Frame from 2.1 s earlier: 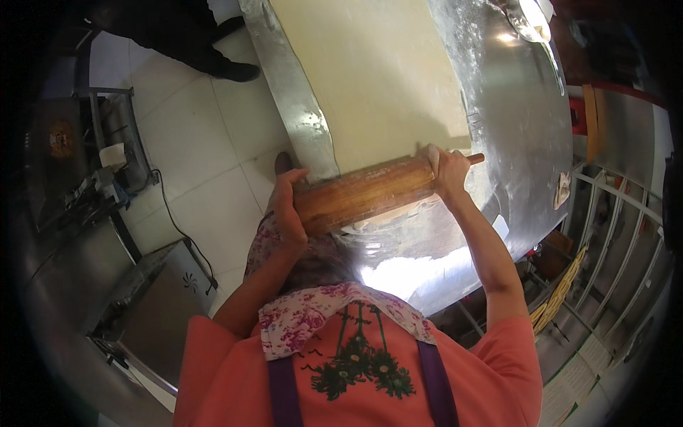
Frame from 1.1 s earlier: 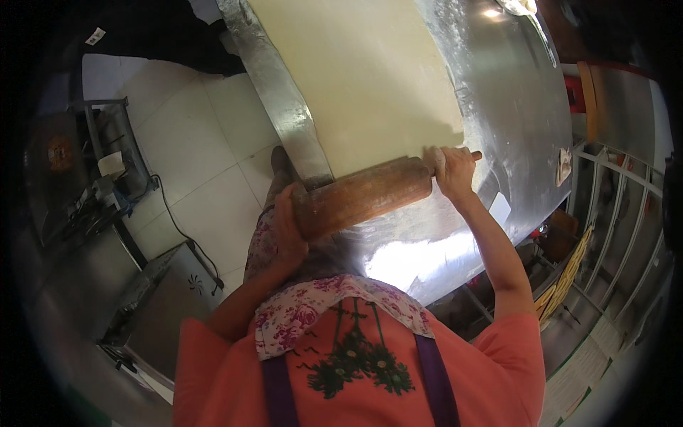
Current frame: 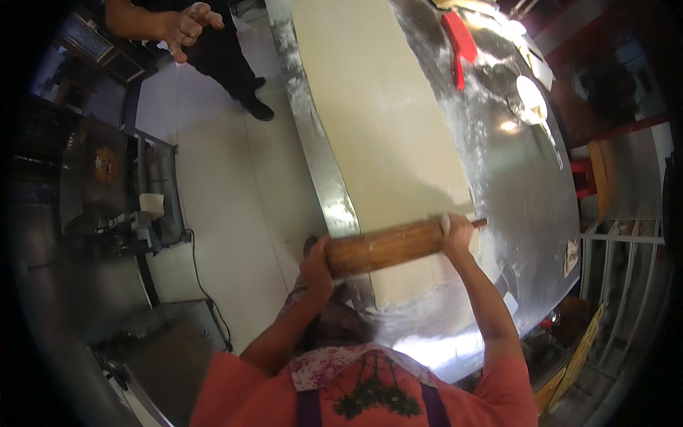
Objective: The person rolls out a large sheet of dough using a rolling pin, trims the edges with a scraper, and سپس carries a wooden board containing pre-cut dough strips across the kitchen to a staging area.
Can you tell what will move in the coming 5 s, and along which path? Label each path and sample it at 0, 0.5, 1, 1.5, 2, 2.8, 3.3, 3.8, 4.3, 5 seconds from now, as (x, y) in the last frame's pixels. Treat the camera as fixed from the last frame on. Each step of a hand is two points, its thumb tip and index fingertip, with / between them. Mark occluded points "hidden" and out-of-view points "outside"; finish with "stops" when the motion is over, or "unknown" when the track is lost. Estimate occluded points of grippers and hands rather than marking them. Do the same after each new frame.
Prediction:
wooden rolling pin: (384, 247) (366, 187) (340, 81) (362, 178) (503, 239) (552, 212) stops
large rolled dough sheet: (384, 133) (384, 133) (384, 133) (384, 133) (384, 133) (379, 140) (384, 129) (385, 122) (373, 121) (372, 128)
left hand: (320, 251)/(326, 239) (296, 178)/(305, 173) (282, 73)/(285, 81) (299, 172)/(305, 167) (397, 218)/(398, 207) (328, 134)/(329, 139) (317, 83)/(319, 86) (340, 82)/(343, 84) (339, 99)/(344, 98) (342, 123)/(346, 122)
right hand: (442, 220)/(446, 224) (429, 158)/(433, 172) (393, 57)/(404, 73) (421, 159)/(424, 160) (540, 265)/(547, 213) (549, 194)/(553, 183) (420, 83)/(431, 91) (419, 91)/(420, 88) (424, 99)/(429, 92) (425, 126)/(426, 121)

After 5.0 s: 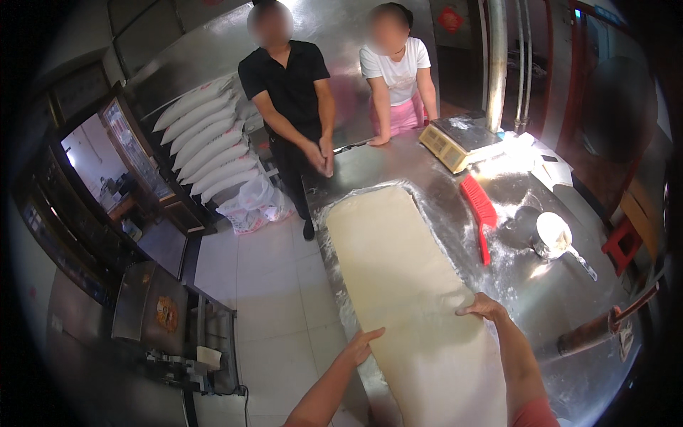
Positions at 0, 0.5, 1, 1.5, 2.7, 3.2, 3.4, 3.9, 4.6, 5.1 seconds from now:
left hand: (384, 329)/(388, 324) (392, 338)/(395, 331) (395, 341)/(395, 332) (396, 341)/(395, 332) (396, 341)/(395, 332) (395, 334)/(393, 330) (429, 342)/(428, 338) (467, 407)/(465, 401) outside/(390, 421) outside
right hand: (457, 313)/(459, 306) (459, 316)/(469, 313) (458, 317)/(467, 313) (460, 319)/(465, 313) (458, 319)/(466, 313) (476, 323)/(489, 307) (472, 371)/(478, 349) outside outside outside

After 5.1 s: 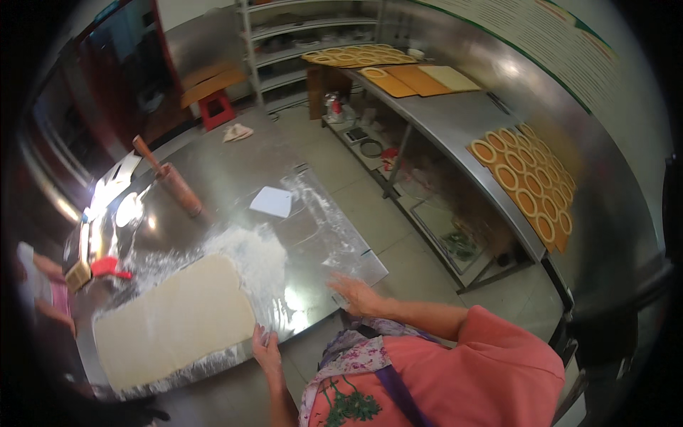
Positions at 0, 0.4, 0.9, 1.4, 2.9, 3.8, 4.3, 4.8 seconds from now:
wooden board with cut dough strips: (432, 80) (432, 80) (432, 80) (432, 80) (430, 79) (441, 90) (436, 105) (435, 102)
left hand: (274, 333)/(258, 323) (311, 306)/(293, 295) (326, 259)/(308, 248) (352, 144)/(342, 137) (383, 72)/(380, 74) (396, 89)/(394, 89) (385, 96)/(381, 95) (412, 82)/(411, 82)
right hand: (348, 298)/(332, 282) (384, 283)/(373, 268) (443, 217)/(438, 206) (449, 134)/(447, 138) (431, 91)/(431, 93) (452, 111)/(452, 116) (433, 133)/(431, 139) (445, 131)/(442, 137)

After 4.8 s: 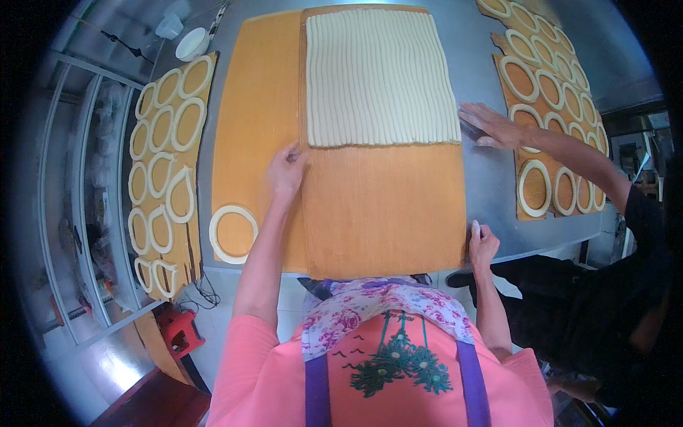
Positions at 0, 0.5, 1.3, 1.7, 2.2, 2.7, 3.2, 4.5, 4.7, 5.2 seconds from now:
left hand: (305, 154)/(295, 146) (319, 140)/(308, 131) (294, 154)/(288, 140) (297, 155)/(293, 141) (316, 139)/(302, 127) (318, 147)/(332, 131) (342, 140)/(332, 132) (364, 137)/(372, 123) (364, 137)/(374, 127) (386, 136)/(374, 125)

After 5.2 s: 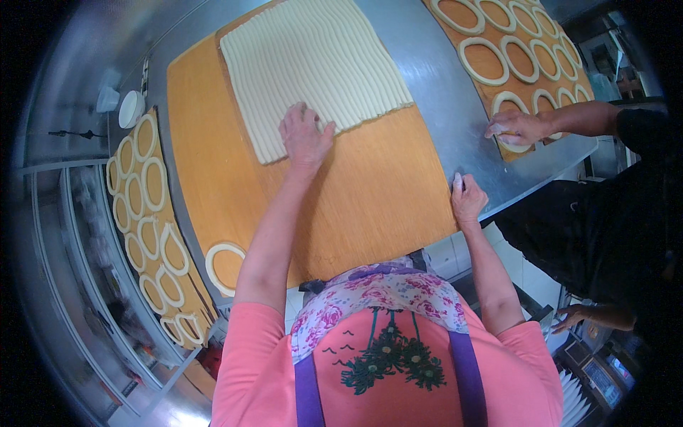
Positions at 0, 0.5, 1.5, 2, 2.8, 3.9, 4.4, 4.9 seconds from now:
left hand: (332, 125)/(316, 119) (331, 126)/(339, 114) (349, 114)/(356, 101) (363, 105)/(355, 100) (367, 101)/(371, 93) (382, 96)/(393, 87) (349, 132)/(350, 106) (282, 215)/(277, 215)

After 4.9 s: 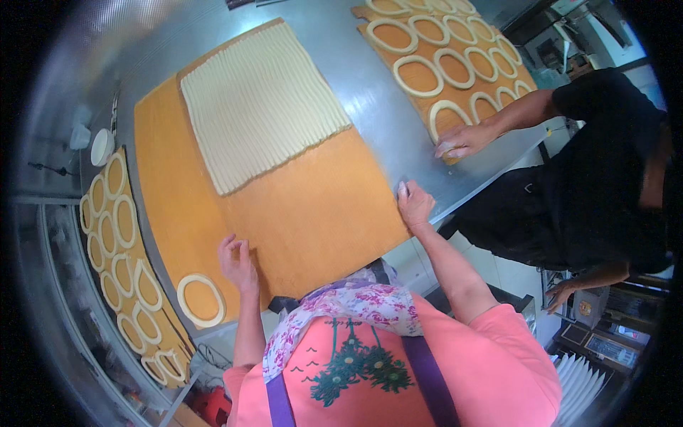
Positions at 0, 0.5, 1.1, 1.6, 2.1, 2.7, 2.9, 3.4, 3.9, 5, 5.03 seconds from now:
left hand: (244, 243)/(240, 244) (298, 215)/(288, 194) (346, 258)/(358, 231) (353, 248)/(365, 229) (353, 239)/(353, 214) (352, 223)/(355, 199) (351, 222)/(355, 198) (346, 239)/(345, 217) (287, 296)/(267, 294) (291, 293)/(291, 286) (289, 293)/(289, 285)
right hand: (400, 188)/(406, 192) (232, 277)/(252, 254) (401, 277)/(405, 284) (382, 246)/(403, 228) (510, 305)/(513, 300) (506, 291)/(503, 297) (501, 294)/(493, 302) (486, 297)/(478, 301) (438, 214)/(431, 210) (458, 142)/(441, 121) (478, 131)/(461, 111)

